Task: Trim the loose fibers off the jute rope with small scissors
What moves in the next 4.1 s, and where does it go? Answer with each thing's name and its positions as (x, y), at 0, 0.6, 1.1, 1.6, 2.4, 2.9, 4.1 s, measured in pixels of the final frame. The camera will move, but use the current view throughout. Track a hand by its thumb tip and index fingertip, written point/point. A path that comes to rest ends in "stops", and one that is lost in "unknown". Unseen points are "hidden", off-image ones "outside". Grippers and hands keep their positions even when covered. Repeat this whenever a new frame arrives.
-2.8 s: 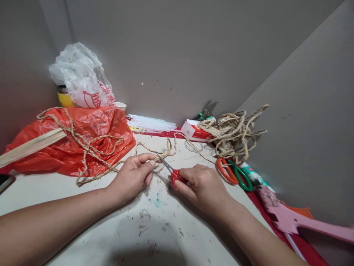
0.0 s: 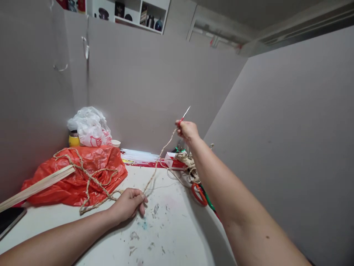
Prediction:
small red-handled scissors: (168, 161) (154, 178) (161, 176) (163, 175) (155, 191) stops
thin braided jute rope: (148, 184) (147, 188) (150, 190) (152, 190) (145, 184) stops
left hand: (147, 195)/(147, 204) (146, 191)/(148, 199) (149, 192)/(148, 193) (150, 194)/(151, 197) (144, 186)/(144, 188) (144, 188)/(144, 186) (144, 189)/(143, 187)

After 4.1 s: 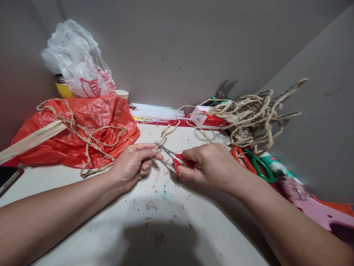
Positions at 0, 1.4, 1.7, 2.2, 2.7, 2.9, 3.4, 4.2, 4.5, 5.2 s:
small red-handled scissors: (174, 157) (182, 141) (197, 131) (199, 130) (200, 129) (201, 129) (179, 149) (170, 155) (173, 148) (171, 153)
thin braided jute rope: (158, 147) (169, 158) (175, 152) (176, 150) (173, 152) (173, 153) (161, 146) (154, 143) stops
left hand: (159, 153)/(157, 150) (167, 165)/(173, 161) (173, 162)/(174, 164) (170, 158)/(177, 157) (170, 159)/(176, 160) (172, 162)/(172, 158) (164, 151)/(160, 147) (157, 150)/(155, 148) (156, 146)/(154, 142) (156, 148)/(158, 142)
right hand: (179, 165)/(192, 170) (173, 147)/(182, 159) (184, 139)/(190, 148) (187, 137)/(191, 147) (186, 138)/(190, 147) (186, 137)/(188, 145) (176, 155)/(188, 164) (175, 162)/(183, 166) (177, 156)/(184, 161) (174, 162)/(181, 158)

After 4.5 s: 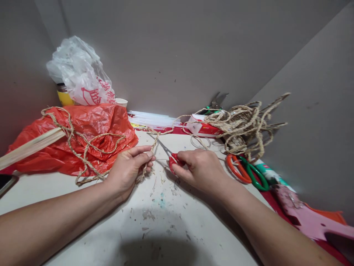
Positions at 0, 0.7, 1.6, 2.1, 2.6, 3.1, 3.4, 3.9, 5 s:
small red-handled scissors: (170, 156) (168, 161) (170, 157) (170, 156) (179, 150) (191, 142) (185, 144) (170, 156) (169, 157)
thin braided jute rope: (153, 150) (153, 152) (150, 150) (153, 152) (167, 163) (170, 162) (167, 160) (152, 147) (153, 147)
left hand: (153, 154)/(152, 150) (154, 156)/(156, 150) (150, 157)/(152, 149) (153, 159)/(156, 150) (169, 168)/(165, 161) (170, 167)/(171, 171) (165, 162)/(168, 163) (151, 151)/(153, 149) (152, 152)/(154, 149)
right hand: (174, 164)/(181, 169) (171, 170)/(178, 165) (174, 163)/(183, 168) (174, 162)/(181, 168) (169, 156)/(171, 164) (180, 147)/(182, 157) (175, 149)/(181, 161) (174, 162)/(181, 163) (171, 165)/(181, 166)

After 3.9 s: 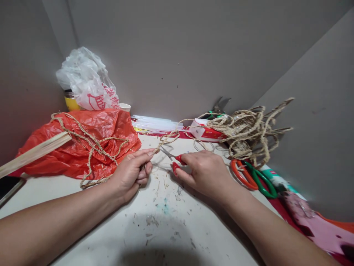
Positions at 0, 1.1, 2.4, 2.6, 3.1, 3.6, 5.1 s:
small red-handled scissors: (173, 160) (172, 161) (179, 156) (178, 157) (184, 157) (204, 151) (186, 153)
thin braided jute rope: (156, 151) (157, 151) (160, 155) (165, 161) (167, 162) (162, 158) (172, 166)
left hand: (154, 155)/(157, 153) (156, 156)/(158, 153) (159, 160)/(156, 163) (163, 163)/(162, 167) (165, 168)/(163, 165) (161, 161)/(160, 164) (174, 174)/(175, 173)
right hand: (177, 167)/(185, 167) (174, 169)/(184, 170) (172, 164)/(171, 168) (172, 165)/(177, 175) (176, 166)/(178, 173) (190, 157)/(191, 166) (175, 161)/(176, 166)

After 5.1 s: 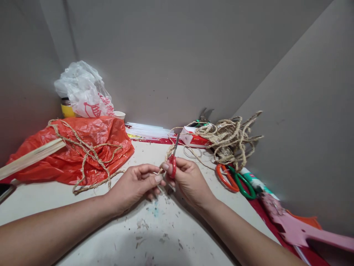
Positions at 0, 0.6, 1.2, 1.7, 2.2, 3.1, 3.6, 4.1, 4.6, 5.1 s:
small red-handled scissors: (173, 158) (170, 160) (187, 149) (189, 147) (189, 146) (158, 172) (158, 173) (160, 173) (163, 170) (163, 167)
thin braided jute rope: (161, 171) (159, 170) (159, 170) (164, 176) (163, 170) (145, 160) stops
left hand: (162, 178)/(164, 177) (159, 172)/(162, 185) (151, 165)/(157, 172) (164, 178)/(163, 185) (161, 174)/(163, 175) (148, 163)/(144, 162) (148, 165)/(147, 163) (148, 167)/(147, 165) (149, 165)/(147, 162) (147, 165)/(149, 160)
right hand: (163, 166)/(165, 170) (160, 170)/(161, 174) (176, 154)/(177, 160) (182, 149)/(184, 157) (180, 149)/(183, 158) (164, 182)/(171, 184) (162, 180)/(169, 182) (165, 181)/(172, 184) (166, 175)/(173, 183) (167, 174)/(172, 180)

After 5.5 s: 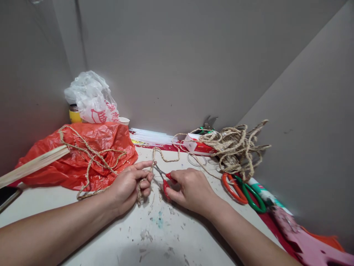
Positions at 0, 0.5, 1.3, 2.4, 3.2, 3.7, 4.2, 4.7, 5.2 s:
small red-handled scissors: (164, 178) (175, 163) (188, 162) (161, 180) (163, 180) (163, 178) (164, 178) (167, 173) (163, 179)
thin braided jute rope: (153, 165) (162, 173) (171, 182) (151, 167) (149, 166) (149, 163) (150, 164) (152, 167) (149, 166)
left hand: (151, 176)/(152, 163) (158, 181)/(161, 177) (168, 187)/(169, 185) (153, 171)/(154, 173) (150, 169)/(150, 167) (149, 169)/(150, 164) (151, 169)/(149, 166) (150, 171)/(152, 164) (152, 170)/(148, 160)
right hand: (169, 186)/(175, 188) (168, 169)/(166, 177) (175, 166)/(180, 176) (165, 189)/(173, 192) (167, 186)/(174, 196) (167, 187)/(174, 194) (168, 185)/(174, 190) (170, 180)/(176, 188) (168, 188)/(176, 190)

